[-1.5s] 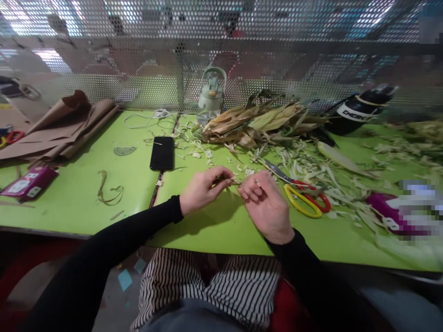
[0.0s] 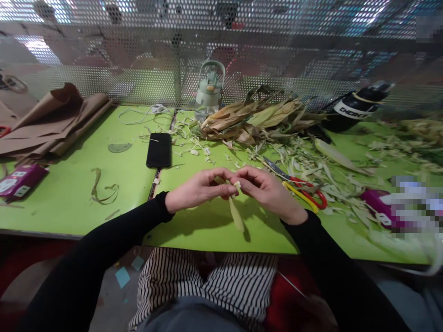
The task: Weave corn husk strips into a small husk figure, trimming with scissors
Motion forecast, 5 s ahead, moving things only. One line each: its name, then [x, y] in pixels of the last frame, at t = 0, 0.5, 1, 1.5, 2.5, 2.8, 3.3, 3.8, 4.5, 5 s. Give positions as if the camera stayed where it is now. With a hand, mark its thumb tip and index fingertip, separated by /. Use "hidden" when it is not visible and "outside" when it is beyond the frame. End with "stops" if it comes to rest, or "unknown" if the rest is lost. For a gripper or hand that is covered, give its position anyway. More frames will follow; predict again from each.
small corn husk figure: [235, 199] [231, 180] [217, 191] [218, 192] [221, 190] [222, 192] [221, 196] [219, 193] [222, 189] [222, 194]
left hand: [239, 189]/[237, 185] [225, 177]/[229, 177] [206, 198]/[213, 199] [208, 197]/[215, 197] [217, 194]/[214, 199] [221, 193]/[221, 198] [218, 194]/[216, 191] [216, 201]/[217, 201] [219, 205]/[218, 206] [216, 203]/[217, 205]
right hand: [233, 180]/[233, 184] [231, 183]/[229, 181] [220, 201]/[217, 203] [219, 199]/[223, 202] [222, 199]/[223, 204] [223, 202]/[222, 206] [222, 202]/[221, 203] [220, 203]/[224, 206] [229, 192]/[226, 194] [228, 207]/[233, 209]

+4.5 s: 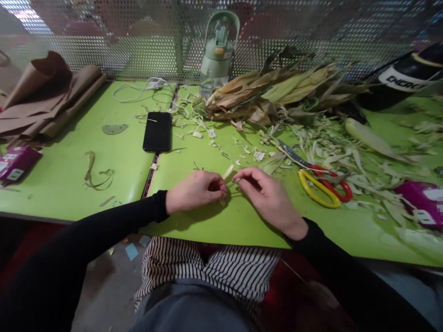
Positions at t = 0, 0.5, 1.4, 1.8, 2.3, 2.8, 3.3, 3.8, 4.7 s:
small corn husk figure: [228, 177] [228, 182] [234, 176] [234, 176] [236, 175] [237, 174] [232, 175] [234, 176] [238, 173]
left hand: [224, 194]/[222, 195] [220, 192]/[221, 194] [228, 182]/[222, 183] [231, 184]/[225, 184] [231, 188]/[226, 178] [225, 182]/[228, 185] [232, 195]/[224, 190] [226, 180]/[221, 186] [228, 169]/[223, 181]
right hand: [236, 180]/[232, 182] [233, 198]/[239, 200] [228, 187]/[228, 187] [229, 187]/[234, 191] [233, 184]/[235, 189] [233, 184]/[235, 188] [231, 185]/[232, 189] [230, 185]/[233, 190] [252, 183]/[251, 197]

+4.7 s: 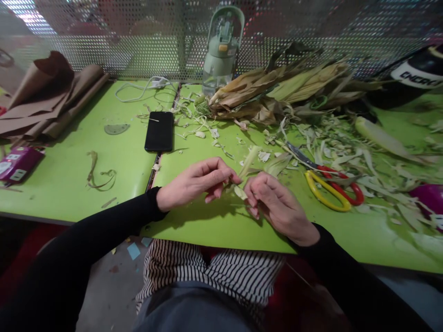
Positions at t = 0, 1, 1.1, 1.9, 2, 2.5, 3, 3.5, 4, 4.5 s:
small corn husk figure: [243, 175] [240, 169] [238, 168] [230, 159] [230, 157] [229, 170] [227, 176] [228, 173] [229, 178] [228, 180]
left hand: [233, 170]/[227, 183] [241, 193]/[236, 189] [239, 192]/[233, 188] [234, 175]/[225, 162] [235, 176]/[226, 165] [229, 177]/[222, 166] [224, 178]/[222, 172] [220, 173]/[224, 172] [223, 174]/[225, 173] [219, 175]/[231, 168]
right hand: [259, 185]/[257, 200] [252, 182]/[254, 196] [243, 180]/[248, 192] [232, 175]/[229, 172] [233, 174]/[231, 176] [226, 181]/[226, 170] [225, 185]/[228, 177] [229, 177]/[225, 178] [232, 175]/[232, 178] [230, 181]/[231, 173]

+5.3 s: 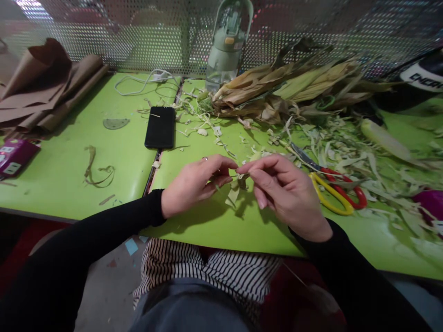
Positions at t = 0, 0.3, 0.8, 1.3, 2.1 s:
small corn husk figure: [236, 184] [245, 174] [230, 179] [236, 189] [233, 189]
red and yellow handled scissors: [327, 180] [327, 180] [327, 180] [322, 178] [308, 254]
left hand: [228, 176]/[233, 172] [219, 171]/[227, 178] [211, 172]/[218, 176] [220, 184]/[223, 187] [218, 185]/[224, 188]
right hand: [251, 168]/[250, 174] [252, 172]/[252, 180] [245, 189]/[244, 186] [338, 197]/[338, 189] [322, 270]/[286, 259]

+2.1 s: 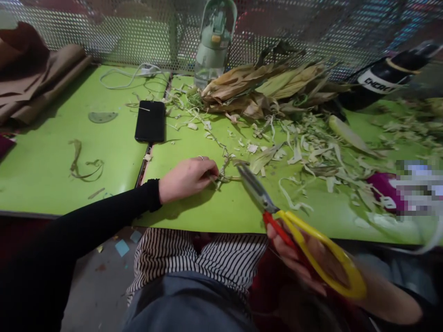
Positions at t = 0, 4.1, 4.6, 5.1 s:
small corn husk figure: [223, 177] [230, 174] [234, 167] [223, 153]
red and yellow handled scissors: [287, 226] [281, 229] [277, 197] [273, 170]
left hand: [210, 175]/[214, 177] [222, 174]/[219, 174] [223, 165]/[222, 165] [216, 136]/[214, 147]
right hand: [298, 237]/[270, 236] [272, 227]/[276, 243] unknown

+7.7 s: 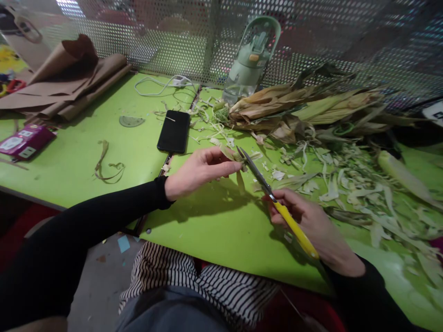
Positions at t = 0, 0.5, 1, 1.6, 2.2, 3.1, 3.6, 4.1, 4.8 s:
red and yellow handled scissors: [277, 204] [277, 204] [283, 196] [277, 231] [271, 231] [275, 236] [277, 239] [272, 234] [288, 234]
left hand: [243, 166]/[237, 167] [243, 166]/[235, 168] [247, 165]/[238, 165] [244, 159]/[229, 151] [243, 167]/[229, 158] [244, 158]/[233, 149] [243, 159]/[232, 151] [243, 166]/[230, 157] [243, 162]/[232, 155]
right hand: [261, 214]/[264, 201] [260, 216]/[262, 202] [262, 207]/[277, 193] [303, 244]/[251, 241] [284, 243]/[251, 248] unknown

